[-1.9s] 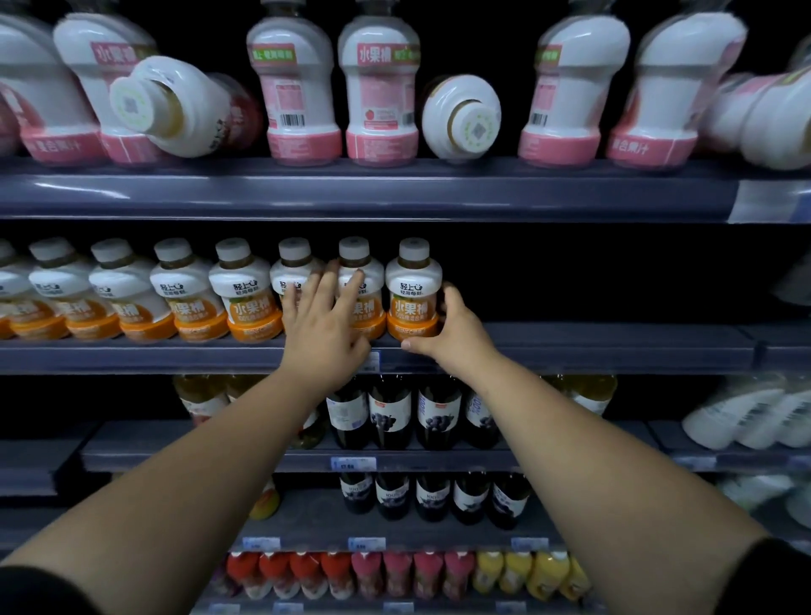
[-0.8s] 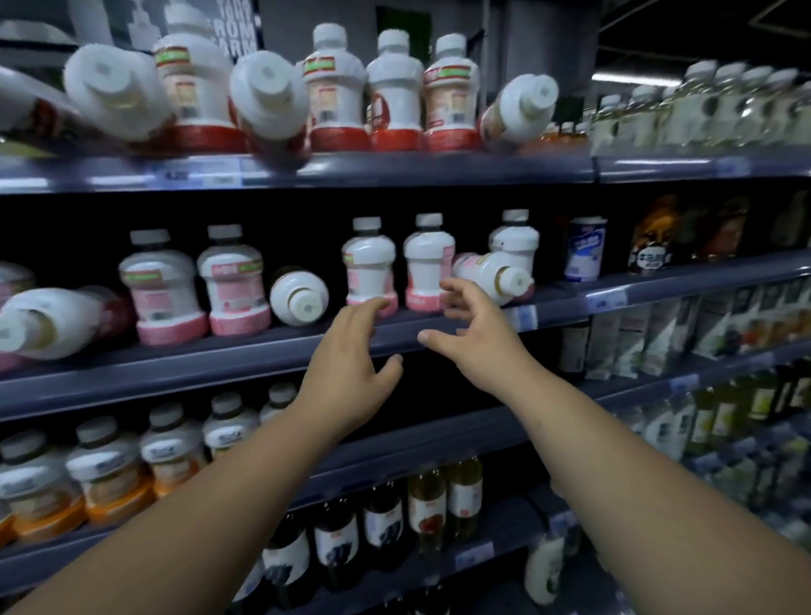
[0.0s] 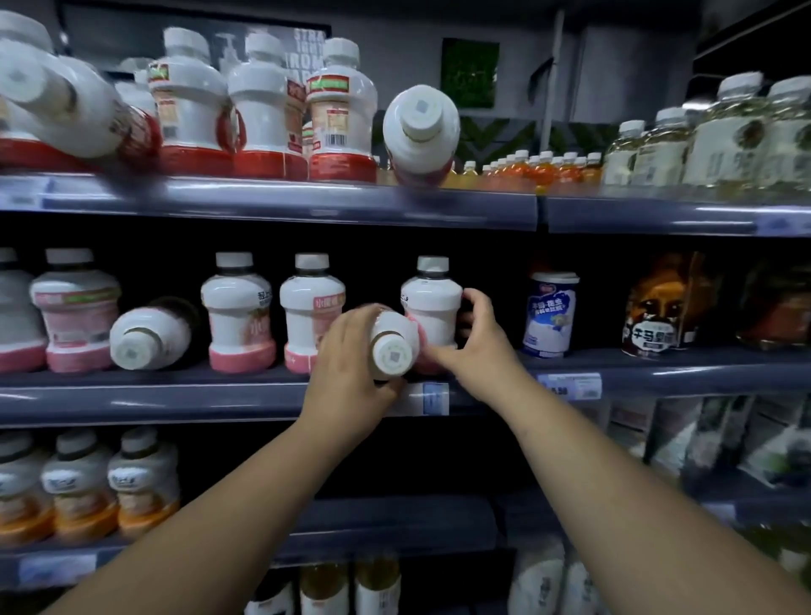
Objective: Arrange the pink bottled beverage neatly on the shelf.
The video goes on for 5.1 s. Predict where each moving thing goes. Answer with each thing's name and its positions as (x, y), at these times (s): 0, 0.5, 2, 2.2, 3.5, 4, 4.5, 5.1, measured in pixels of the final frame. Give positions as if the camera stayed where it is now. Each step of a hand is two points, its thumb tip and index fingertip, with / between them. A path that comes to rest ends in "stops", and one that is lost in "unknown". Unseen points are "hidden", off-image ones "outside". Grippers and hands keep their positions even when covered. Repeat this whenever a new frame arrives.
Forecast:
white and pink juice bottle: (432, 312) (467, 315) (466, 316) (466, 315) (460, 316) stops
white and pink juice bottle: (390, 342) (415, 309) (404, 316) stops
white and pink juice bottle: (312, 312) (312, 312) (312, 312) (312, 312) (285, 311) (292, 313) (296, 313) (319, 313)
white and pink juice bottle: (237, 313) (237, 313) (237, 313) (237, 313) (223, 308) (221, 311) (226, 312) (245, 312)
left hand: (395, 378)/(382, 311) (443, 332)/(394, 268) (431, 347)/(381, 306) (439, 355)/(383, 291) (252, 336)/(191, 282) (241, 348)/(202, 300) (250, 355)/(202, 316) (260, 363)/(234, 312)
right hand: (415, 348)/(457, 292) (444, 338)/(491, 281) (439, 354)/(493, 295) (439, 356)/(499, 289) (245, 354)/(332, 280) (251, 356)/(335, 286) (251, 360)/(336, 290) (276, 360)/(348, 291)

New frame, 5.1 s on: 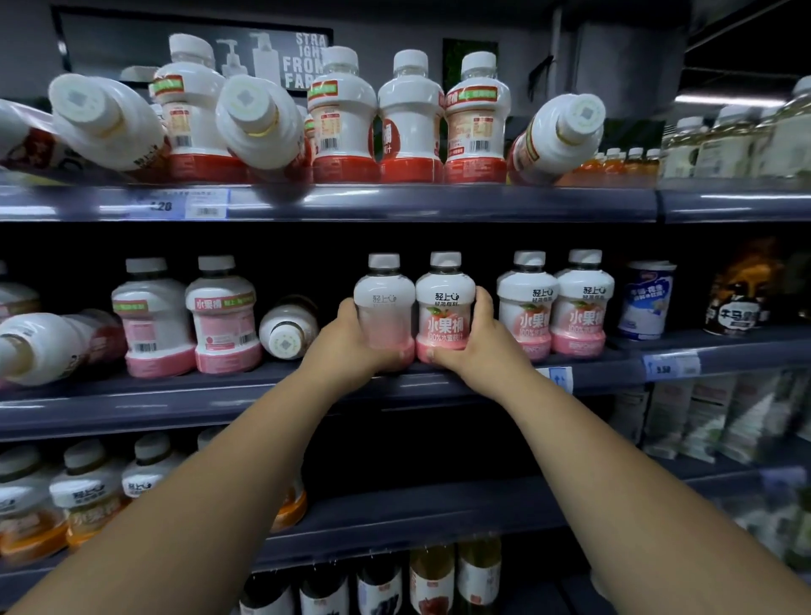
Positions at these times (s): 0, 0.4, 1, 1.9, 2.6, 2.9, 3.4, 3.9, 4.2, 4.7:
white and pink juice bottle: (445, 308) (453, 308) (474, 308) stops
white and pink juice bottle: (384, 309) (393, 310) (414, 310) stops
white and pink juice bottle: (288, 328) (288, 328) (288, 328) (288, 327) (300, 314) (315, 314) stops
white and pink juice bottle: (222, 316) (222, 316) (222, 316) (220, 313) (224, 312) (253, 311) stops
left hand: (417, 355)/(372, 310) (421, 354)/(375, 318) (391, 355)/(376, 310) (223, 356)/(198, 313) (231, 342)/(191, 288) (249, 336)/(208, 281) (273, 341)/(224, 306) (271, 339)/(222, 308) (260, 343)/(227, 312) (264, 353)/(228, 327)
right hand: (421, 352)/(474, 286) (445, 363)/(484, 290) (436, 369)/(456, 309) (255, 338)/(311, 317) (254, 329)/(311, 291) (283, 348)/(344, 285) (278, 345)/(344, 297) (282, 345)/(350, 294) (275, 353)/(339, 296) (276, 358)/(343, 290)

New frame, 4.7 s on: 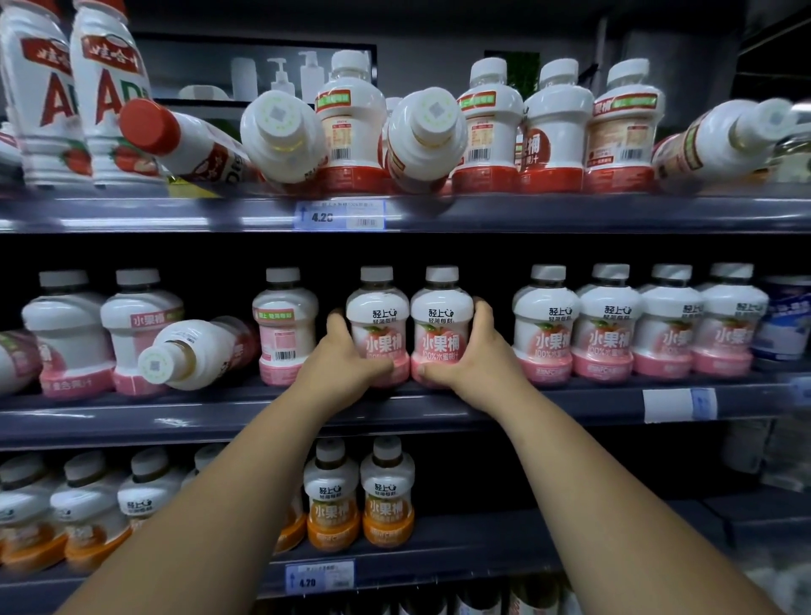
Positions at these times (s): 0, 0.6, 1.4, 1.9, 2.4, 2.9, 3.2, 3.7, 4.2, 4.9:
white and pink juice bottle: (441, 326) (446, 326) (488, 326) stops
white and pink juice bottle: (378, 326) (382, 324) (424, 326) stops
white and pink juice bottle: (285, 326) (285, 326) (285, 326) (285, 326) (289, 325) (317, 331) (319, 329) (319, 329) (321, 328) (341, 329)
white and pink juice bottle: (199, 353) (199, 353) (199, 353) (199, 353) (196, 334) (251, 327) (246, 327) (248, 328) (247, 329) (275, 327)
left hand: (400, 364)/(357, 337) (412, 364)/(368, 341) (431, 371)/(389, 314) (223, 371)/(175, 327) (202, 347)/(177, 313) (275, 353)/(227, 304) (272, 360)/(225, 307) (272, 360)/(230, 327) (271, 372)/(241, 337) (296, 376)/(275, 342)
right hand: (412, 371)/(468, 302) (420, 374)/(475, 300) (483, 388)/(505, 331) (286, 376)/(305, 326) (258, 343)/(321, 294) (294, 356)/(356, 291) (276, 363)/(351, 313) (284, 371)/(356, 310) (271, 378)/(351, 317) (306, 394)/(369, 322)

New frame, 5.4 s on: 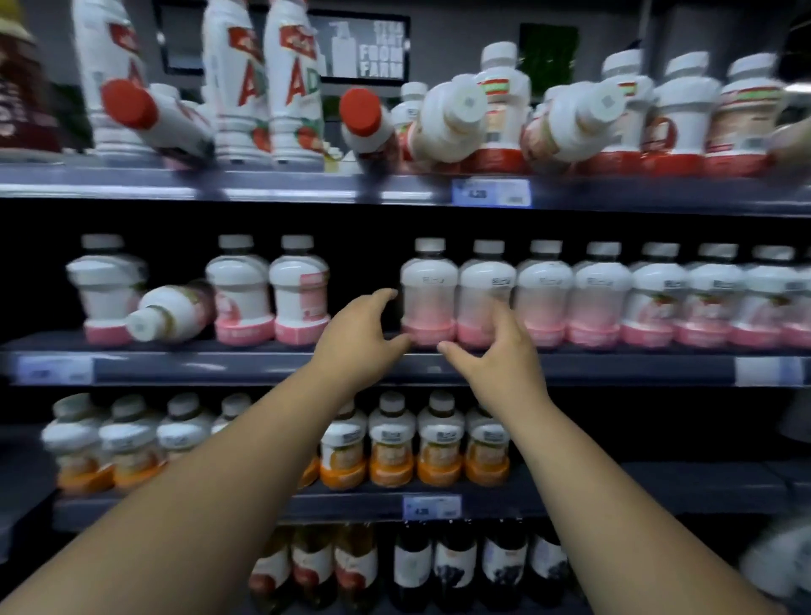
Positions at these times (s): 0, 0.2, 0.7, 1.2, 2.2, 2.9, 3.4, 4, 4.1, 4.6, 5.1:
white and pink juice bottle: (299, 290) (299, 290) (302, 289) (326, 290) (329, 290) (331, 291) (360, 291) (373, 291) stops
white and pink juice bottle: (239, 290) (239, 290) (242, 287) (275, 289) (270, 290) (271, 289) (303, 290) (315, 290) stops
white and pink juice bottle: (170, 313) (170, 313) (170, 313) (170, 313) (170, 313) (170, 313) (170, 313) (170, 313) (170, 313) (173, 310) (158, 285)
white and pink juice bottle: (108, 289) (108, 289) (108, 289) (108, 289) (108, 289) (108, 289) (108, 289) (108, 289) (108, 289) (112, 288) (137, 291)
left hand: (414, 336)/(393, 288) (335, 337)/(318, 296) (260, 320)/(214, 271) (289, 312)/(255, 289) (286, 331)/(260, 298) (281, 332)/(260, 296) (310, 336)/(288, 298) (284, 331)/(262, 284) (248, 331)/(230, 293) (116, 322)/(84, 282) (129, 302)/(85, 259)
right hand: (442, 342)/(476, 299) (368, 344)/(395, 303) (273, 322)/(335, 273) (289, 319)/(360, 281) (292, 328)/(362, 271) (295, 332)/(356, 289) (343, 331)/(383, 276) (317, 343)/(338, 302) (281, 345)/(298, 306) (142, 336)/(175, 295) (112, 264)/(175, 245)

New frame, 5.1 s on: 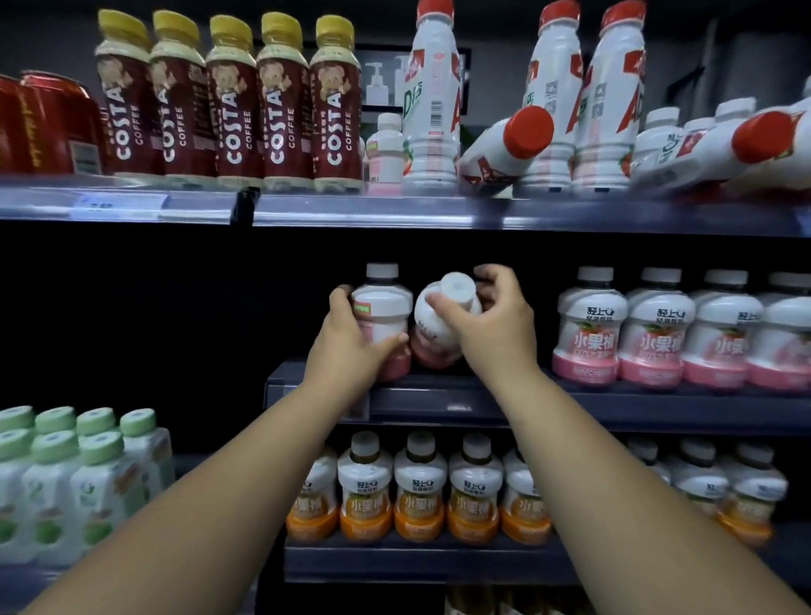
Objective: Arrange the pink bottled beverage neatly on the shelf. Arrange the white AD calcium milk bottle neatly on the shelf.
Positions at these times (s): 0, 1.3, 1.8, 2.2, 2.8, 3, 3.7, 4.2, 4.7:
white and pink juice bottle: (445, 318) (453, 325) (452, 324) (453, 324) (472, 324) (488, 325) (526, 328) stops
white and pink juice bottle: (381, 322) (378, 323) (381, 323) (389, 322) (412, 322) (429, 321) (480, 323) (556, 290) (556, 290)
left hand: (407, 336)/(352, 290) (406, 362)/(371, 310) (400, 367)/(375, 316) (420, 368)/(381, 330) (436, 370)/(401, 331) (455, 371)/(418, 334) (499, 372)/(457, 334) (622, 303)/(581, 252) (734, 213)/(693, 154)
right hand: (428, 297)/(467, 276) (419, 360)/(469, 326) (425, 361)/(475, 315) (432, 365)/(472, 325) (452, 367)/(495, 310) (475, 365)/(507, 315) (571, 353)/(590, 308) (674, 296)/(708, 258) (712, 192)/(760, 120)

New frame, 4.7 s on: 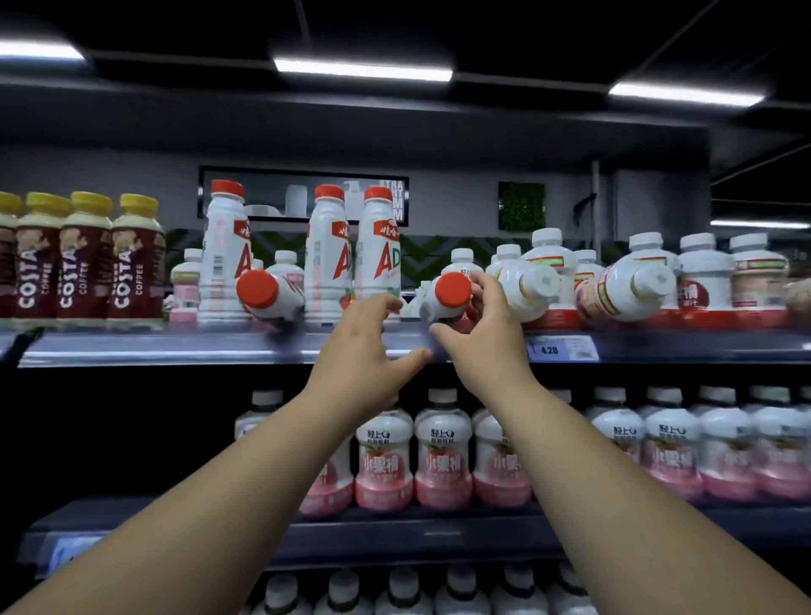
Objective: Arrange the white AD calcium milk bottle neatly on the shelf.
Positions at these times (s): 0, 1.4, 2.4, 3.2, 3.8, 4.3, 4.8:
white AD calcium milk bottle with red cap: (444, 298) (429, 261) (438, 259) stops
white AD calcium milk bottle with red cap: (378, 251) (378, 251) (378, 257) (386, 258) (394, 259) stops
white AD calcium milk bottle with red cap: (328, 254) (328, 254) (330, 251) (337, 256) (342, 258) stops
left hand: (430, 351)/(402, 302) (382, 290)/(350, 234) (351, 296)/(322, 234) (354, 291)/(323, 255) (355, 290)/(326, 261) (357, 289)/(331, 263) (362, 290)/(336, 250)
right hand: (434, 329)/(458, 274) (413, 279)/(446, 252) (364, 290)/(409, 240) (365, 293)/(403, 260) (418, 281)/(448, 253) (427, 292)/(458, 247) (428, 294)/(459, 253)

